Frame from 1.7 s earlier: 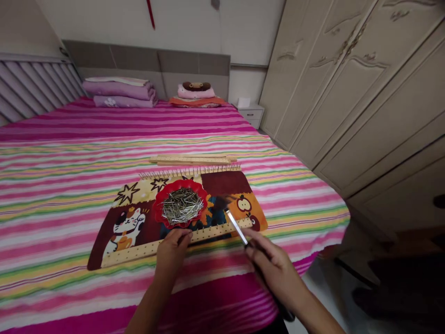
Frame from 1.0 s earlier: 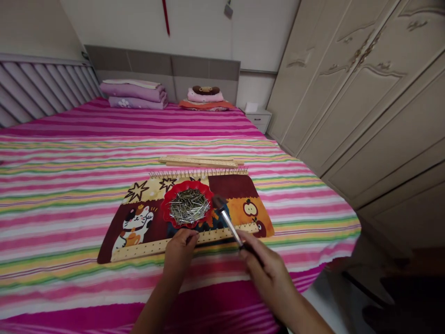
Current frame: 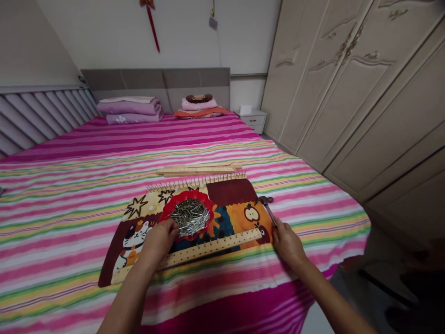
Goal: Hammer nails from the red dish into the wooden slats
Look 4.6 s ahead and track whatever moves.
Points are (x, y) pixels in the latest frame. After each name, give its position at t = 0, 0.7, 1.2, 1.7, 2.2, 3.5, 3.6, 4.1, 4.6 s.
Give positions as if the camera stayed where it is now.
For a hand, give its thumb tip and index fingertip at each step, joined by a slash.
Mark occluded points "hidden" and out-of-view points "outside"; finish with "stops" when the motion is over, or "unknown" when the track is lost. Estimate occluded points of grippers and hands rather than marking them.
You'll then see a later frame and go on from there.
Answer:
claw hammer with black grip: (275, 225) (276, 225) (276, 226) (277, 225) (268, 246) (276, 224) stops
steel nail: hidden hidden (176, 257) (192, 247) (194, 248) hidden hidden hidden hidden
left hand: (175, 229)/(176, 233) (165, 260)/(165, 265) (177, 255)/(174, 255) (192, 247)/(190, 248) (191, 250)/(192, 250) (176, 238)/(179, 235) (178, 227)/(181, 226) (181, 218)/(181, 223) (175, 248)/(178, 240)
right hand: (277, 228)/(273, 218) (276, 228)/(273, 218) (276, 229)/(273, 217) (275, 229)/(273, 217) (268, 249)/(261, 234) (276, 224)/(271, 215) stops

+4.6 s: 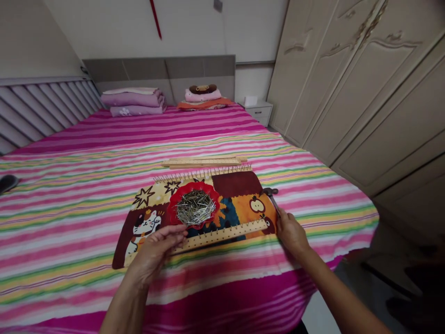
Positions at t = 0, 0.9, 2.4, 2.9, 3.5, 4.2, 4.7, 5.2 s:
claw hammer with black grip: (280, 214) (280, 214) (265, 213) (275, 213) (276, 214) (277, 214) (277, 214) (261, 246)
steel nail: (187, 230) (190, 237) (195, 238) hidden hidden hidden hidden hidden
steel nail: hidden hidden hidden hidden (182, 216) (184, 240) (187, 239) (188, 241)
left hand: (183, 234)/(185, 228) (190, 235)/(189, 233) (193, 239)/(195, 238) (186, 214)/(186, 216) (182, 217)/(180, 214) (184, 238)/(182, 238) (187, 239)/(187, 239) (186, 241)/(188, 242)
right hand: (280, 218)/(277, 208) (279, 218)/(277, 209) (266, 218)/(261, 205) (276, 216)/(272, 207) (276, 216)/(273, 207) (276, 216)/(273, 207) (276, 217)/(274, 207) (262, 248)/(254, 233)

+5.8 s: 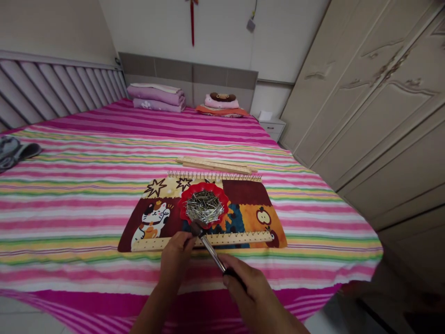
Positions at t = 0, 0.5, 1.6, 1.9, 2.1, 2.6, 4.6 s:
claw hammer with black grip: (224, 270) (285, 232) (287, 234) stops
left hand: (192, 238)/(194, 240) (194, 238)/(194, 237) (195, 209)/(191, 213) (195, 211)/(193, 214) (198, 214)/(199, 214) (199, 212)/(199, 216) unknown
right hand: (228, 274)/(216, 254) (286, 232)/(283, 222) (288, 237)/(285, 227) stops

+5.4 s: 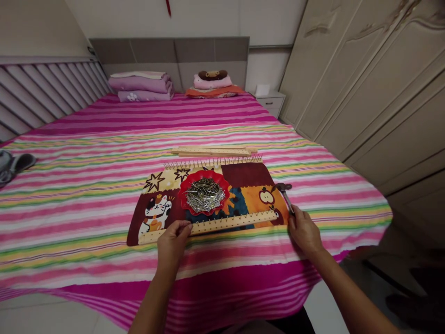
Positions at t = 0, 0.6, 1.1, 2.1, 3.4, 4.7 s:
claw hammer with black grip: (292, 211) (226, 258) (229, 239) (287, 206) (287, 206) (208, 254)
left hand: (191, 225)/(190, 226) (190, 227)/(191, 228) (191, 226)/(192, 227) (192, 203)/(190, 207) (186, 224)/(182, 225) (184, 229)/(186, 230)
right hand: (292, 215)/(290, 206) (229, 262)/(217, 246) (233, 242)/(223, 226) (287, 209)/(285, 202) (287, 209)/(286, 201) (210, 258)/(197, 243)

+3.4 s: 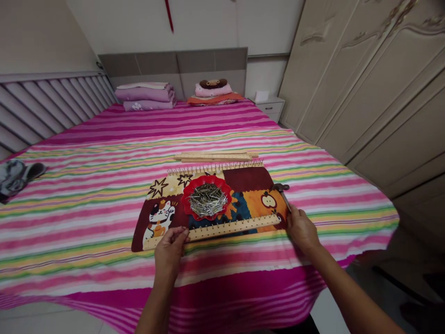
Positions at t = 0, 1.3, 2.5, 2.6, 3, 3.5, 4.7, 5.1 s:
claw hammer with black grip: (290, 210) (212, 259) (293, 212) (293, 213) (294, 213) (294, 213) (269, 235) (210, 260)
steel nail: hidden hidden hidden hidden hidden (168, 217) (183, 234) (182, 234)
left hand: (189, 228)/(186, 230) (188, 234)/(190, 235) (200, 200)/(194, 201) (201, 199)/(196, 201) (195, 198)/(194, 204) (170, 214)/(166, 216) (181, 235)/(182, 236) (180, 234)/(183, 235)
right hand: (290, 213)/(289, 205) (214, 263)/(201, 247) (294, 216)/(291, 207) (295, 216)/(291, 207) (294, 215)/(291, 208) (293, 216)/(291, 207) (270, 240)/(264, 224) (210, 263)/(198, 250)

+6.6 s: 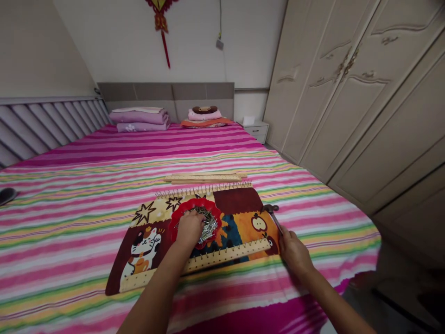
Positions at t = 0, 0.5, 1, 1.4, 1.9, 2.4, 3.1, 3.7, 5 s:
claw hammer with black grip: (282, 232) (281, 232) (283, 234) (283, 233) (283, 233) (283, 233) (210, 288) (183, 300) (283, 232)
steel nail: hidden hidden (158, 257) (146, 267) (155, 270) (160, 270) (163, 269) (163, 270) hidden
left hand: (202, 222)/(205, 222) (194, 221)/(198, 217) (155, 261)/(156, 253) (144, 269)/(146, 266) (155, 269)/(153, 266) (159, 269)/(160, 271) (160, 271)/(164, 271) (160, 271)/(162, 277) (182, 220)/(183, 220)
right hand: (283, 235)/(278, 228) (282, 236)/(279, 227) (282, 236)/(280, 227) (281, 236)/(280, 228) (281, 236)/(280, 228) (282, 236)/(280, 228) (211, 292)/(200, 274) (185, 307)/(169, 294) (282, 235)/(279, 226)

